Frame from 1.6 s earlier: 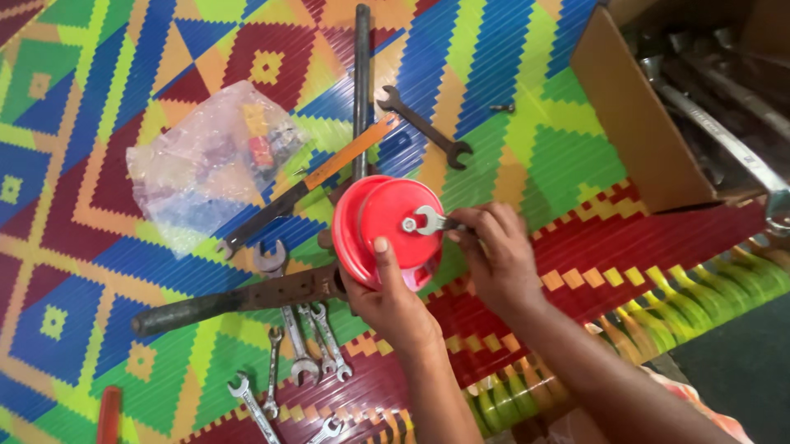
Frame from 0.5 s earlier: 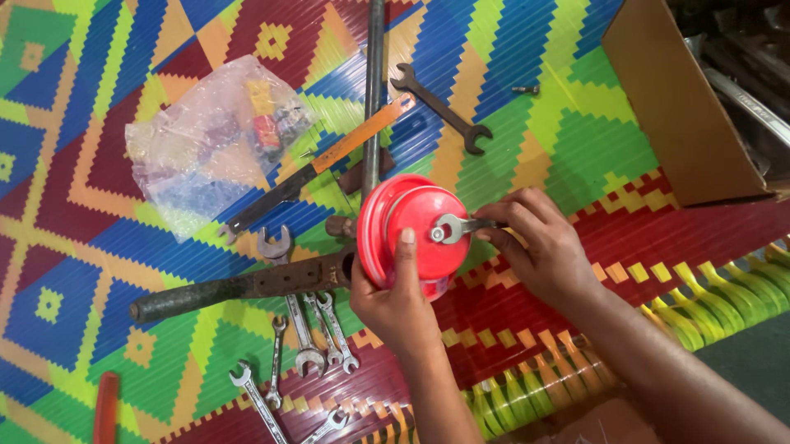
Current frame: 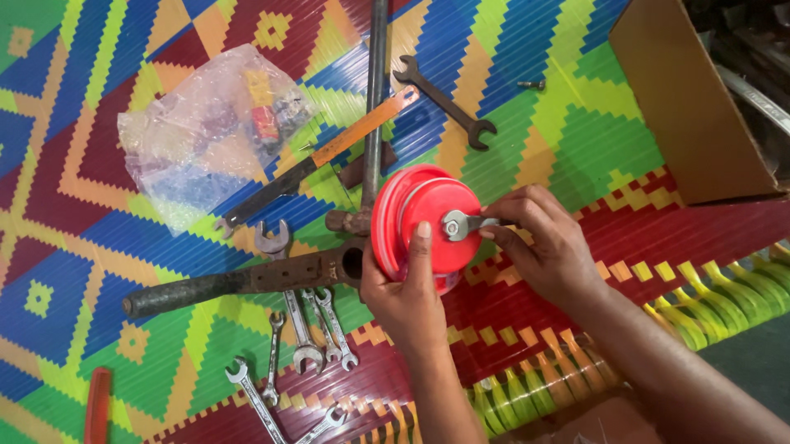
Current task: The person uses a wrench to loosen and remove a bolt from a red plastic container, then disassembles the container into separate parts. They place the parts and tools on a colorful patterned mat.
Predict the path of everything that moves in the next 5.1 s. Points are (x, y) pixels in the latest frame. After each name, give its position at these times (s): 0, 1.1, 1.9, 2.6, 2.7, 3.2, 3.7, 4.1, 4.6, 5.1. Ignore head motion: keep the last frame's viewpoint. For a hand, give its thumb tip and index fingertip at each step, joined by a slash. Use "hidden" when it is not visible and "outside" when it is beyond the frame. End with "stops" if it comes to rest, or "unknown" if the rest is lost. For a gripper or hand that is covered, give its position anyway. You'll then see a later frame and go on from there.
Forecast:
small silver open-end wrench: (484, 223) (531, 230) (514, 159) (421, 239) (417, 259) (409, 226) (433, 208) (480, 171) (521, 190) (505, 195)
red plastic disc: (442, 226) (490, 259) (511, 254) (521, 214) (500, 208) (423, 183) (397, 188) (433, 187) (504, 233) (509, 247)
red plastic ring body with clear insert: (420, 228) (466, 240) (486, 245) (513, 224) (498, 219) (427, 195) (401, 199) (432, 204) (488, 238) (492, 251)
small metal nut: (452, 227) (499, 266) (514, 237) (525, 214) (509, 205) (420, 178) (389, 181) (440, 183) (513, 228) (517, 241)
left hand: (417, 227)/(399, 216) (479, 241)/(463, 232) (498, 232)/(492, 219) (468, 227)/(479, 211) (449, 226)/(460, 210) (397, 230)/(402, 224) (378, 236)/(375, 214) (412, 228)/(403, 205) (458, 227)/(462, 246) (462, 230)/(472, 244)
right hand: (485, 231)/(492, 214) (530, 246)/(544, 206) (511, 164)/(513, 108) (426, 259)/(402, 217) (415, 272)/(390, 232) (406, 311)/(395, 289) (487, 242)/(475, 222) (524, 167)/(518, 148) (531, 161)/(545, 127) (494, 190)/(496, 135)

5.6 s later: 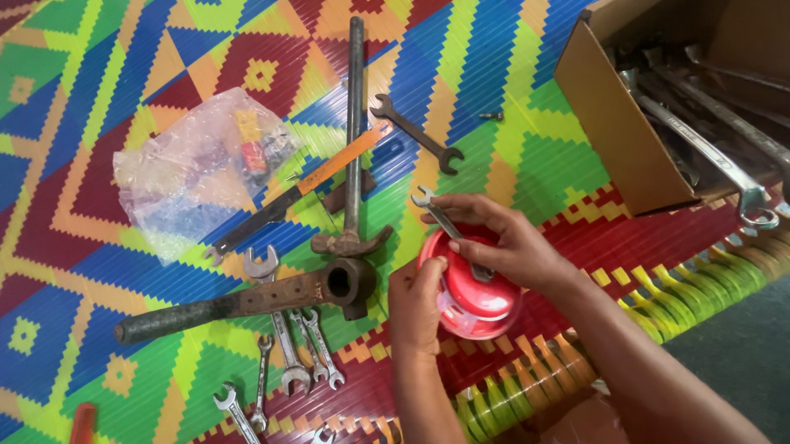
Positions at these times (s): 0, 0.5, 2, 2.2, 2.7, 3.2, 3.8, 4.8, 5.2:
small silver open-end wrench: (449, 231) (411, 266) (476, 192) (461, 202) (460, 199) hidden hidden hidden hidden
red plastic disc: (480, 279) (472, 225) (383, 220) (386, 222) (402, 216) (443, 210) (442, 211) (429, 215) (431, 223)
red plastic ring body with clear insert: (470, 282) (468, 237) (380, 235) (382, 239) (382, 228) (423, 211) (421, 212) (408, 217) (406, 223)
small metal nut: (483, 274) hidden (385, 215) (388, 217) (407, 213) (451, 214) (451, 217) (463, 204) (487, 193)
left hand: (438, 257)/(450, 264) (430, 260)/(431, 252) (357, 257)/(360, 240) (358, 259)/(361, 240) (379, 250)/(374, 238) (426, 239)/(422, 227) (426, 239)/(422, 230) (407, 241)/(403, 228) (390, 247)/(380, 224)
right hand: (454, 247)/(439, 200) (439, 283)/(407, 244) (505, 196)/(502, 192) (485, 203)/(486, 198) (456, 208)/(467, 201) (451, 222)/(459, 208) (452, 224)/(456, 209) (461, 210)/(462, 194) (456, 228)/(445, 202)

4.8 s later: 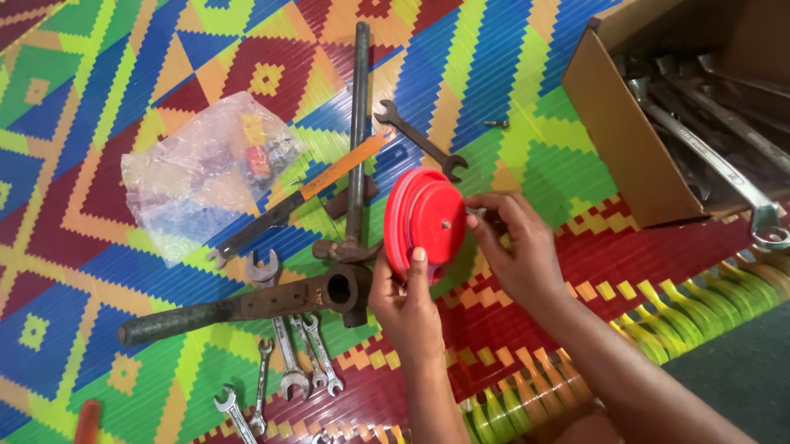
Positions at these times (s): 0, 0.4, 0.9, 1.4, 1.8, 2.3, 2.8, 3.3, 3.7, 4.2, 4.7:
red plastic disc: (438, 223) (440, 232) (454, 212) (429, 235) (423, 235) (458, 226) (448, 242) (446, 251) (446, 254) (448, 245) (431, 261)
red plastic ring body with clear insert: (417, 226) (414, 232) (429, 205) (427, 182) (449, 157) (474, 220) (455, 236) (455, 254) (453, 258) (450, 236) (450, 225)
small metal nut: (473, 213) (498, 204) stops
left hand: (416, 249)/(412, 236) (398, 256)/(389, 231) (387, 256)/(360, 244) (402, 251)/(416, 251) (402, 252)/(412, 246) (434, 250)/(433, 231) (433, 254)/(431, 239) (428, 261)/(416, 242) (427, 258)/(414, 240) (416, 258)/(427, 253) (392, 256)/(411, 253)
right hand: (471, 219)/(473, 203) (465, 237)/(456, 211) (480, 226)/(479, 208) (471, 255)/(455, 238) (452, 267)/(445, 260) (487, 234)/(483, 211) (484, 239)/(485, 235) (485, 252)/(481, 235) (486, 255)/(485, 242) (488, 225)/(476, 224) (480, 234)/(484, 205)

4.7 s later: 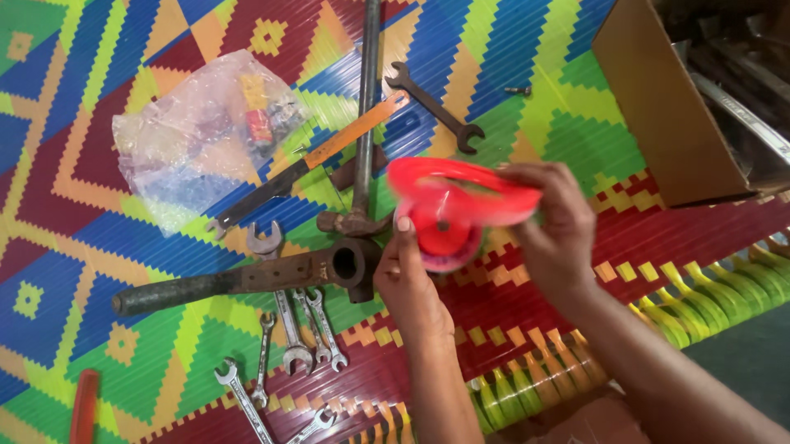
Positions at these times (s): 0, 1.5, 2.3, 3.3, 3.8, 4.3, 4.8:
red plastic disc: (442, 231) (416, 226) (415, 234) (454, 241) (452, 237) (452, 241) (457, 244)
red plastic ring body with clear insert: (464, 192) (476, 157) (451, 238) (443, 206) (446, 209) (459, 236) (452, 232)
left hand: (401, 224)/(420, 222) (419, 226)/(399, 208) (427, 220)/(409, 197) (494, 275)/(426, 201) (492, 256)/(422, 201) (490, 260)/(425, 209) (494, 275)/(431, 203)
right hand: (498, 202)/(504, 170) (550, 164)/(569, 162) (476, 213)/(483, 204) (495, 196)/(462, 202) (473, 218)/(460, 219) (475, 217)/(463, 225) (480, 227)/(462, 218)

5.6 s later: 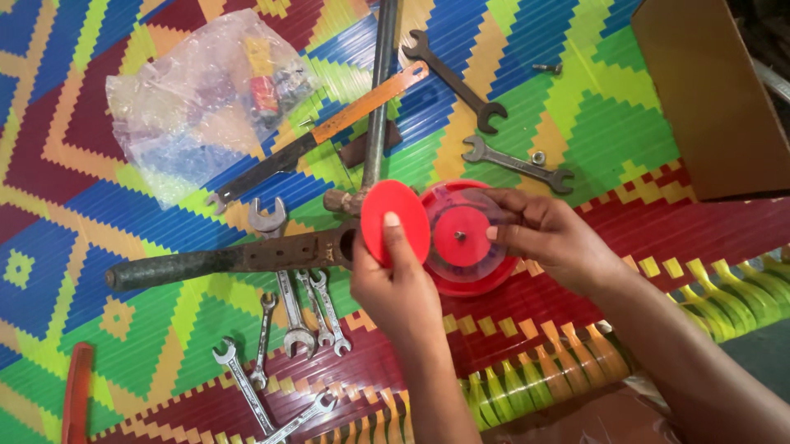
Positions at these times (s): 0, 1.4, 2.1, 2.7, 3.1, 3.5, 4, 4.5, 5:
red plastic disc: (395, 224) (477, 204) (466, 196) (456, 227) (416, 283) (321, 293) (331, 270) (352, 254) (396, 238)
red plastic ring body with clear insert: (464, 238) (458, 258) stops
dark metal crank handle: (241, 257) (241, 257) (241, 257) (241, 257) (241, 257) (241, 257) (232, 277) (213, 284) (211, 292)
left hand: (388, 218)/(388, 211) (487, 204)/(458, 180) (448, 192)/(436, 179) (459, 225)/(426, 205) (357, 279)/(376, 262) (291, 323)/(305, 294) (266, 270)/(295, 260) (291, 241)/(313, 231) (356, 231)/(357, 208)
right hand: (491, 232)/(473, 199) (517, 194)/(515, 175) (492, 206)/(507, 165) (501, 229)/(482, 216) (472, 318)/(460, 299) (408, 284)/(402, 243) (392, 301)/(383, 250) (385, 337)/(374, 287) (423, 242)/(420, 227)

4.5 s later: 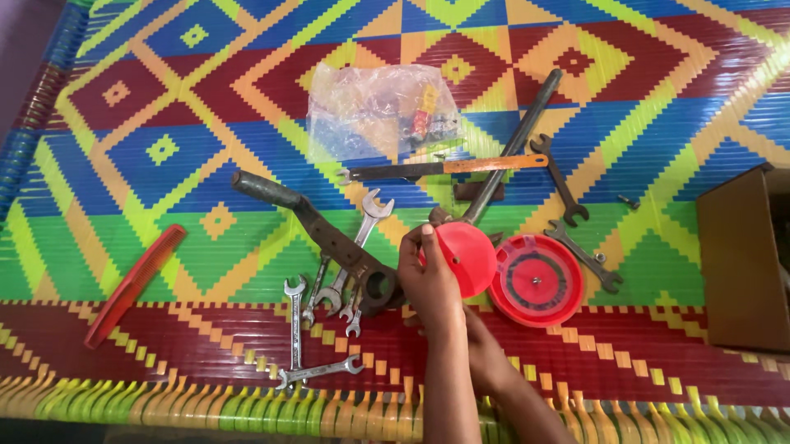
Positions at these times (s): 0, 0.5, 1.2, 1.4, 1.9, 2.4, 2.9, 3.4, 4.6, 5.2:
red plastic disc: (460, 259) (493, 264) (535, 261) (531, 262) (530, 259) (532, 259) (528, 261) (496, 267) (405, 255) (324, 283)
orange and black hacksaw blade: (446, 168) (446, 168) (446, 168) (446, 168) (446, 168) (449, 165) (482, 157) (370, 266) (334, 300) (334, 300)
left hand: (425, 229)/(436, 230) (468, 245)/(472, 230) (470, 244)/(473, 235) (467, 245)/(467, 234) (425, 176)/(423, 168) (449, 172)/(436, 156) (470, 166)/(476, 150) (380, 277)/(367, 261) (386, 247)/(381, 239) (293, 293)/(303, 282)
right hand: (435, 339)/(437, 297) (514, 276)/(510, 265) (557, 272)/(558, 265) (554, 271)/(554, 265) (554, 270)/(551, 264) (556, 268)/(552, 262) (552, 273)/(550, 266) (519, 283)/(520, 275) (496, 300)/(493, 276) (459, 233)/(465, 218)

